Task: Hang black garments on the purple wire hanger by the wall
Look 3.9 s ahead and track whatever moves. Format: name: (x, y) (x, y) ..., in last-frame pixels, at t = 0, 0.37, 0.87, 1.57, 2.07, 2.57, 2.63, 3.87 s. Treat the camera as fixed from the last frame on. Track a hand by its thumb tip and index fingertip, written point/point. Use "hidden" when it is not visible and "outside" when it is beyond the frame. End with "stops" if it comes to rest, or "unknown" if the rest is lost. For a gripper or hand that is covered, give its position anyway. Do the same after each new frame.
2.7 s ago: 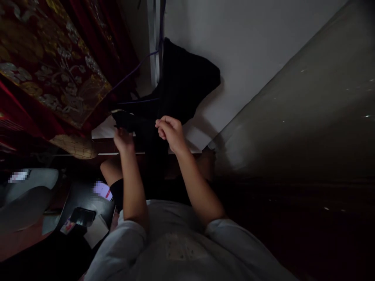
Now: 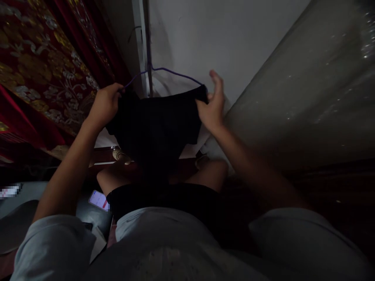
black short-sleeved top: (157, 131) (168, 122) (165, 123) (135, 158) (144, 144) (154, 122) (158, 126) (157, 119)
purple wire hanger: (155, 82) (155, 77) (149, 79) (114, 114) (116, 111) (146, 80) (147, 85) (145, 93)
left hand: (128, 94)/(127, 95) (127, 86)/(121, 87) (121, 85)/(120, 89) (130, 117)/(133, 119) (106, 99)/(100, 84) (143, 136)/(148, 129) (148, 141)/(149, 139) (156, 152)/(156, 147)
right hand: (186, 101)/(188, 88) (206, 88)/(204, 92) (208, 83)/(194, 92) (161, 196)/(143, 187) (173, 106)/(172, 115) (212, 70)/(202, 85) (212, 77)/(203, 90) (156, 149)/(157, 150)

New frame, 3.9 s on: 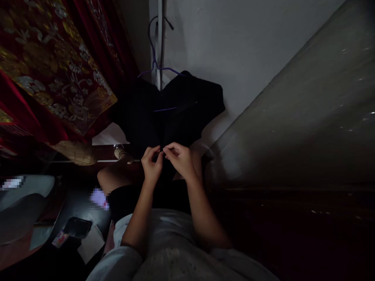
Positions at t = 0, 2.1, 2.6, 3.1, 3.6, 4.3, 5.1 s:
black short-sleeved top: (166, 117) (174, 114) (170, 146) (164, 163) (164, 145) (163, 143) (168, 126)
purple wire hanger: (159, 86) (159, 86) (159, 86) (159, 86) (159, 86) (159, 86) (164, 78)
left hand: (162, 152)/(162, 147) (118, 130)/(119, 126) (141, 137)/(141, 141) (162, 143)/(165, 143) (152, 156)/(150, 155) (129, 142)/(125, 141) (130, 90)/(133, 89)
right hand: (163, 149)/(164, 150) (162, 137)/(164, 142) (181, 147)/(180, 151) (160, 155)/(156, 146) (167, 104)/(164, 104) (178, 104)/(187, 112) (222, 76)/(222, 67)

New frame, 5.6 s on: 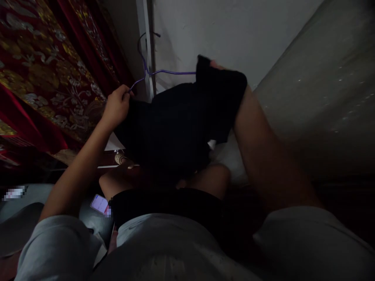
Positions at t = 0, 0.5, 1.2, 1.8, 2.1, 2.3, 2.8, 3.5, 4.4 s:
black short-sleeved top: (173, 125) (166, 128) (150, 153) (143, 156) (167, 119) (164, 125) (159, 129) (165, 128) (161, 128)
purple wire hanger: (155, 82) (149, 85) (123, 118) (138, 121) (178, 71) (159, 76) (157, 94) stops
left hand: (130, 91)/(131, 96) (126, 93)/(121, 97) (129, 109)/(123, 118) (159, 116)/(151, 106) (106, 105)/(106, 95) (136, 128)/(141, 115) (159, 149)/(159, 149) (159, 162)/(159, 159) (164, 143)/(163, 136)

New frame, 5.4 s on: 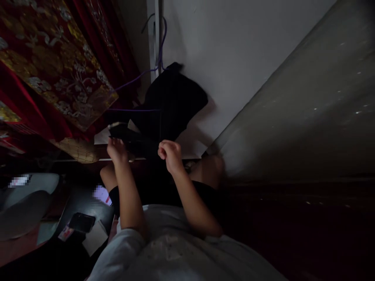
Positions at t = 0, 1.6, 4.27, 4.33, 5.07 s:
black short-sleeved top: (164, 117) (164, 138) (183, 113) (184, 113) (154, 146)
purple wire hanger: (151, 87) (151, 87) (177, 43) (171, 36) (133, 108)
left hand: (113, 140)/(116, 142) (131, 142)/(126, 148) (149, 49)/(152, 57) (145, 32)/(156, 59) (123, 92)/(123, 83)
right hand: (161, 146)/(163, 155) (188, 101)/(195, 107) unknown

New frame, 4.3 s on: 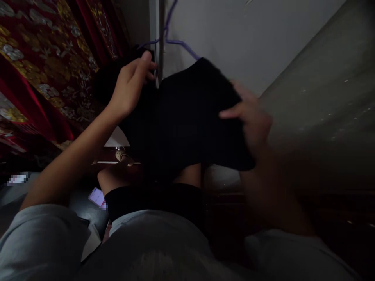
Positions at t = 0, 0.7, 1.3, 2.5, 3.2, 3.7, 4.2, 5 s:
black short-sleeved top: (179, 121) (150, 150) (162, 129) (161, 124) (155, 122) (161, 134) (160, 128) (148, 169)
purple wire hanger: (166, 55) (133, 114) (156, 93) (161, 93) stops
left hand: (145, 48)/(155, 71) (123, 99)/(123, 91) (151, 146)/(151, 145) (157, 156)/(148, 148) (158, 152)/(156, 149) (160, 100)/(160, 100) unknown
right hand: (215, 112)/(207, 91) (179, 105)/(180, 114) (210, 87)/(210, 95) (157, 155)/(158, 158) (167, 88)/(165, 99) (160, 103)/(160, 111) (158, 151)/(159, 156) (155, 152)/(151, 154)

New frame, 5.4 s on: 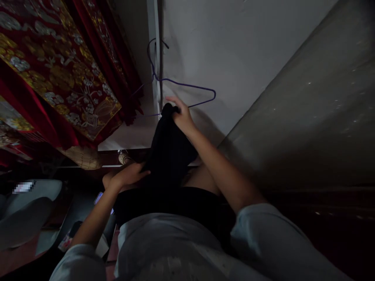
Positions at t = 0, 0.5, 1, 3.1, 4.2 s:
black short-sleeved top: (169, 148) (159, 148) (158, 146) (165, 131) (166, 174)
purple wire hanger: (164, 92) (164, 92) (163, 96) (156, 84) (165, 129)
left hand: (151, 172)/(150, 170) (130, 142)/(128, 147) (124, 131)/(117, 137) (140, 84)/(143, 84) (188, 126)/(201, 107)
right hand: (168, 112)/(166, 110) (177, 111)/(187, 116) (176, 114)/(186, 118) (188, 101)/(183, 104) (168, 129)/(164, 112)

